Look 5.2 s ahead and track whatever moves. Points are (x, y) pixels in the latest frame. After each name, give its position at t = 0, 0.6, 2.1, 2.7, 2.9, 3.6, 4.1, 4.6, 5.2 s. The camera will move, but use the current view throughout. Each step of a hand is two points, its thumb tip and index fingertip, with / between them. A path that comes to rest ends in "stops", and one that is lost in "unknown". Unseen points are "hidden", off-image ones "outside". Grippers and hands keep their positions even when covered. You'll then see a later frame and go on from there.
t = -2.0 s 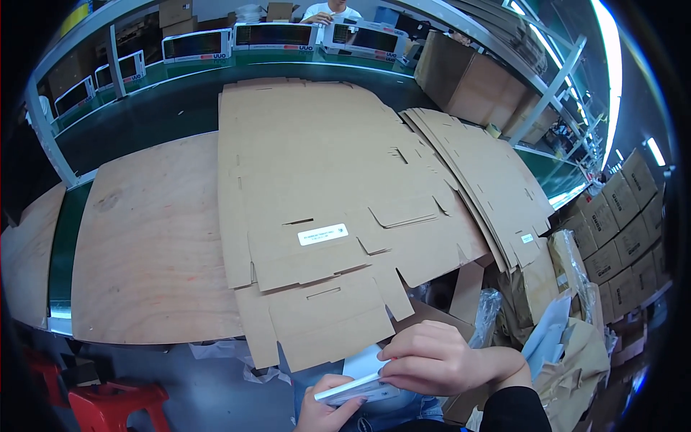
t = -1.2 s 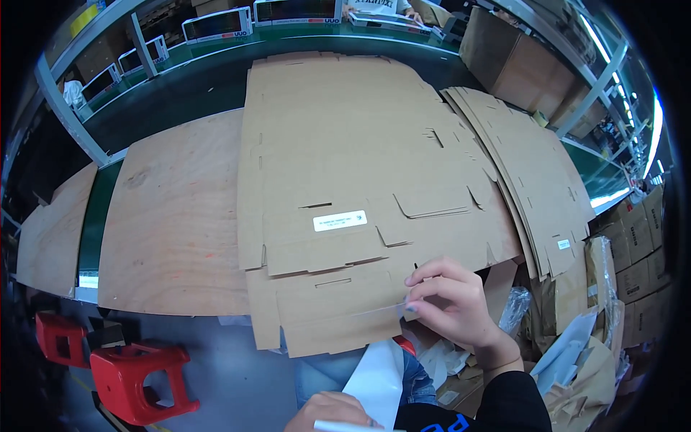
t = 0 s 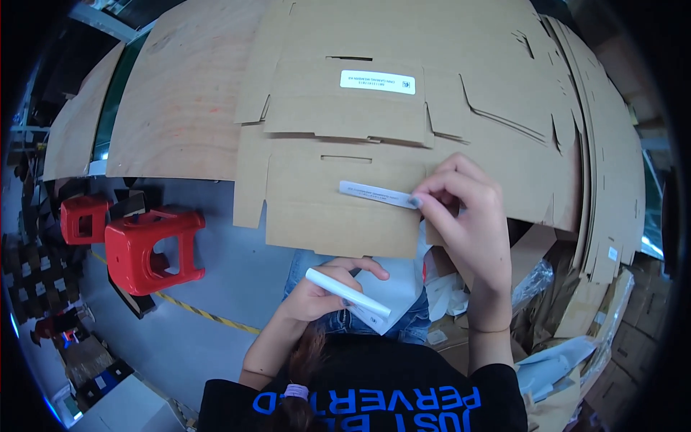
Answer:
strip of white labels on backing paper: (362, 297) (348, 301) (315, 292) (316, 304) (320, 303) (330, 291) (308, 305) (322, 299) (340, 291)
flat cardboard box blanks: (405, 49) (405, 49) (414, 2) (405, 48) (408, 51) (441, 68) (447, 88) (522, 93) (631, 164)
white printed sticker: (378, 194) (382, 187) (384, 182) hidden hidden hidden hidden hidden hidden
left hand: (356, 304)/(365, 301) (340, 308)/(347, 305) (294, 295)/(304, 287) (299, 307)/(309, 301) (298, 307)/(310, 305) (311, 296)/(328, 286) (292, 305)/(307, 297) unknown
right hand: (426, 199)/(423, 200) (420, 188)/(422, 188) (392, 117)/(388, 108) (394, 238)/(378, 231) (432, 252)/(399, 244) (478, 263)/(454, 237) (483, 271)/(479, 250) (563, 259)/(566, 244) (632, 274)/(630, 265)

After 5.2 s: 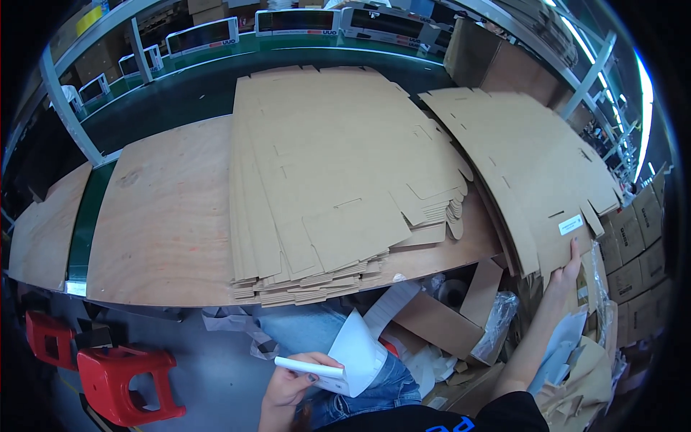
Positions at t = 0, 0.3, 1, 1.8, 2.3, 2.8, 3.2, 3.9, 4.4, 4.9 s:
strip of white labels on backing paper: (329, 369) (331, 363) (352, 364) (351, 357) (350, 358) (322, 400) (297, 395) (308, 390) (315, 385) (316, 384)
flat cardboard box blanks: (529, 167) (508, 170) (518, 170) (507, 173) stops
white printed sticker: hidden hidden hidden hidden (348, 350) (354, 222) (324, 223) (344, 211) (363, 224) (358, 224)
left hand: (315, 379)/(327, 369) (319, 373)/(324, 368) (341, 374)/(349, 362) (343, 370)/(344, 353) (349, 364)/(346, 356) outside outside (269, 412)/(274, 402) (278, 406)/(285, 397) (279, 405)/(284, 394)
right hand: (573, 238)/(569, 233) (565, 242)/(559, 235) (526, 241)/(530, 221) (365, 356)/(364, 345) (378, 342)/(376, 336) (378, 229)/(374, 226) (349, 230)/(345, 230) (363, 200)/(362, 202) (380, 211)/(380, 215) (370, 225)/(360, 204)

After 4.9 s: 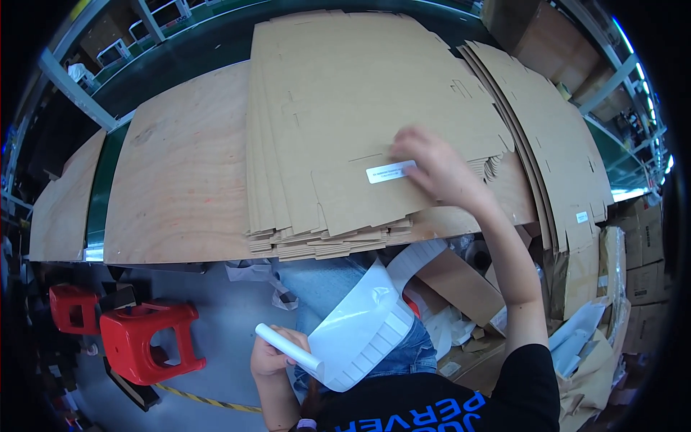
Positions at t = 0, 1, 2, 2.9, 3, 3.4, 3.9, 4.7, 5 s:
strip of white labels on backing paper: (333, 346) (333, 347) (328, 338) (337, 344) (338, 342) (343, 340) (326, 388) (344, 336) (344, 327)
flat cardboard box blank: (373, 113) (357, 87) stops
white printed sticker: (391, 172) (345, 141) (354, 135) stops
white printed sticker: hidden hidden hidden (322, 337) (322, 336) (330, 347) (394, 190) (363, 202) (363, 202)
left hand: (292, 367)/(298, 355) (302, 361)/(307, 340) (318, 330)/(310, 320) (338, 346)/(333, 330) (337, 344)/(333, 330) (334, 347)/(333, 333) (325, 390)/(331, 387) (318, 354)/(327, 335) (319, 346)/(327, 325)
right hand: (404, 173)/(394, 150) (353, 170)/(327, 147) (336, 331)/(319, 312) (361, 326)/(358, 320) (362, 322)/(358, 318) (373, 323)/(369, 323) (426, 168)/(423, 169) (386, 188)/(386, 192) (388, 194)/(388, 196)

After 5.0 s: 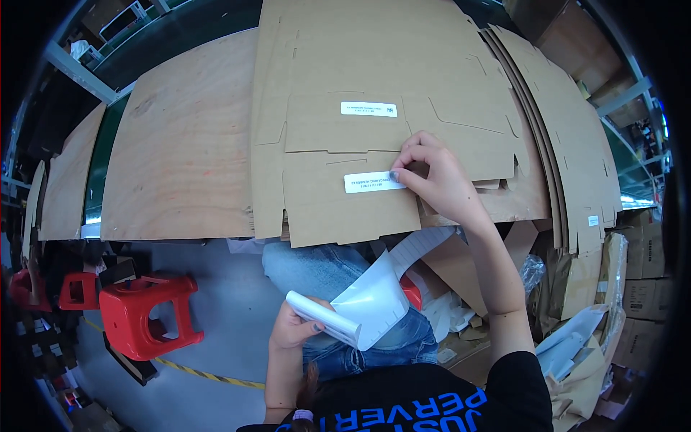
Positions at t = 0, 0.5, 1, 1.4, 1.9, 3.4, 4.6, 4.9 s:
strip of white labels on backing paper: (345, 313) (345, 307) (342, 296) (327, 287) (326, 274) (325, 290) (354, 309) (355, 304)
flat cardboard box blank: (376, 63) (376, 63) (376, 63) (376, 63) (373, 45) (375, 76) (378, 67) (378, 67)
white printed sticker: (368, 109) (368, 109) (368, 109) (368, 109) (365, 110) (347, 136) (367, 119) (367, 119)
left hand: (318, 332)/(328, 310) (319, 323)/(327, 299) (318, 308)/(330, 281) (294, 293)/(301, 250) (303, 284)/(310, 243) (289, 306)/(294, 267) (362, 315)/(364, 306) (363, 312)/(361, 290)
right hand: (401, 174)/(400, 176) (403, 173)/(400, 162) (375, 170)/(364, 146) (360, 143)/(359, 118) (367, 138)/(355, 121) (356, 166)/(338, 138) (380, 298)/(371, 286) (385, 289)/(384, 280)

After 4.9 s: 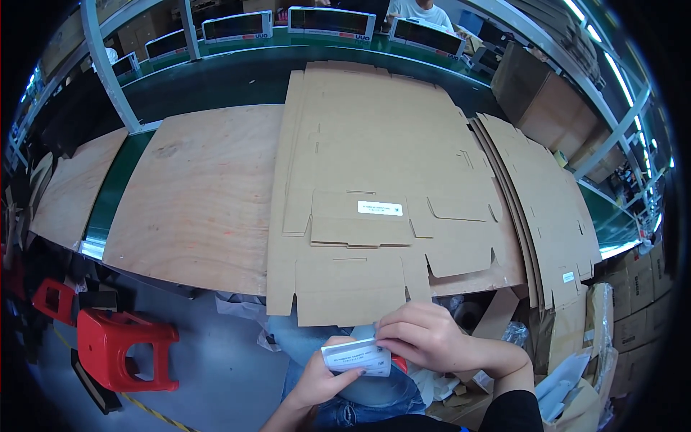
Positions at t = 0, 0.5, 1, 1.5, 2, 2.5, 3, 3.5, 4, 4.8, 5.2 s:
strip of white labels on backing paper: (356, 357) (350, 360) (345, 368) (343, 365) (315, 365) (314, 363) (324, 356) (327, 366) (334, 363) (328, 345) (323, 339)
flat cardboard box blank: (385, 157) (385, 157) (385, 157) (385, 157) (385, 157) (386, 153) (375, 157) (374, 178) (378, 184) (369, 142) (369, 155)
white printed sticker: (380, 208) (380, 208) (380, 208) (380, 208) (380, 208) (384, 201) (378, 207) (372, 260) (375, 277) (360, 183) (351, 208)
white printed sticker: (351, 346) (389, 252) (372, 276) (366, 274) (371, 274) (371, 274) (371, 274) hidden hidden hidden hidden
left hand: (361, 366)/(360, 348) (348, 368)/(350, 358) (338, 375)/(339, 366) (335, 371)/(336, 360) (294, 368)/(287, 350) (287, 369)/(279, 357) (308, 368)/(305, 353) (304, 373)/(303, 359) (320, 373)/(324, 359) (328, 350)/(333, 325) (317, 351)/(310, 319)
right hand: (384, 344)/(384, 336) (417, 250)/(413, 251) (397, 271)/(395, 274) (393, 273)/(384, 261) (369, 245)/(361, 223) (370, 245)/(360, 237) (373, 252)/(366, 241) (355, 316)/(350, 303) (361, 324)/(352, 315) (374, 208)/(357, 187) (361, 244)/(342, 222)

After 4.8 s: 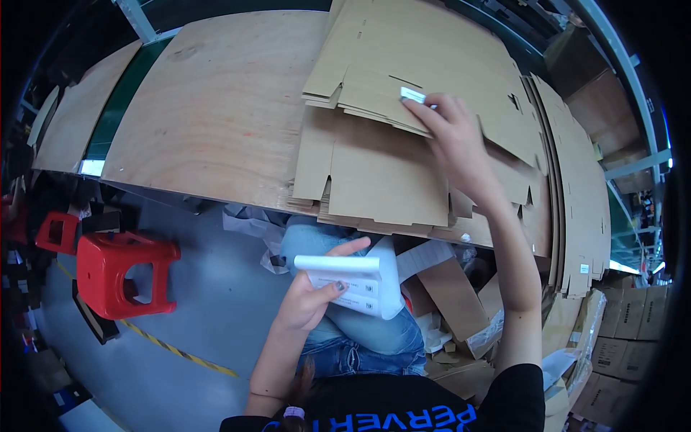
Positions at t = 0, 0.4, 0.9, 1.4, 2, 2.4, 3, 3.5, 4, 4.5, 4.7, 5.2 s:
strip of white labels on backing paper: (351, 281) (346, 272) (365, 305) (387, 316) (364, 314) (357, 312) (332, 300) (325, 293) (345, 293) (352, 294) (344, 291) (343, 280)
flat cardboard box blank: (421, 65) (418, 79) (424, 89) (424, 89) (424, 89) (424, 89) (424, 89) (431, 75) (423, 105) (423, 102) (425, 77) (417, 74)
white printed sticker: (418, 98) (402, 124) (416, 137) (416, 137) (416, 137) (416, 137) (416, 137) (420, 127) (414, 203) (424, 189) (427, 138) (406, 118)
white printed sticker: hidden hidden hidden (394, 304) (418, 207) (410, 211) (412, 211) (412, 211) hidden hidden hidden hidden
left hand: (350, 287)/(360, 257) (336, 286)/(334, 247) (353, 296)/(357, 277) (386, 319)/(389, 308) (357, 327)/(363, 309) (350, 323)/(354, 303) (320, 311)/(324, 268) (307, 303)/(311, 254) (323, 302)/(332, 252) (341, 309)/(354, 255) (331, 304)/(345, 256) (335, 295)/(339, 245)
right hand: (426, 131)/(411, 103) (403, 168)/(387, 139) (392, 318)/(374, 287) (430, 310)/(431, 299) (451, 205)/(448, 206) (439, 212)/(437, 211) (412, 170)/(404, 142) (408, 166)/(385, 162) (392, 242)/(370, 237) (409, 223)/(397, 201) (414, 173)/(404, 146) (400, 151)/(389, 126)

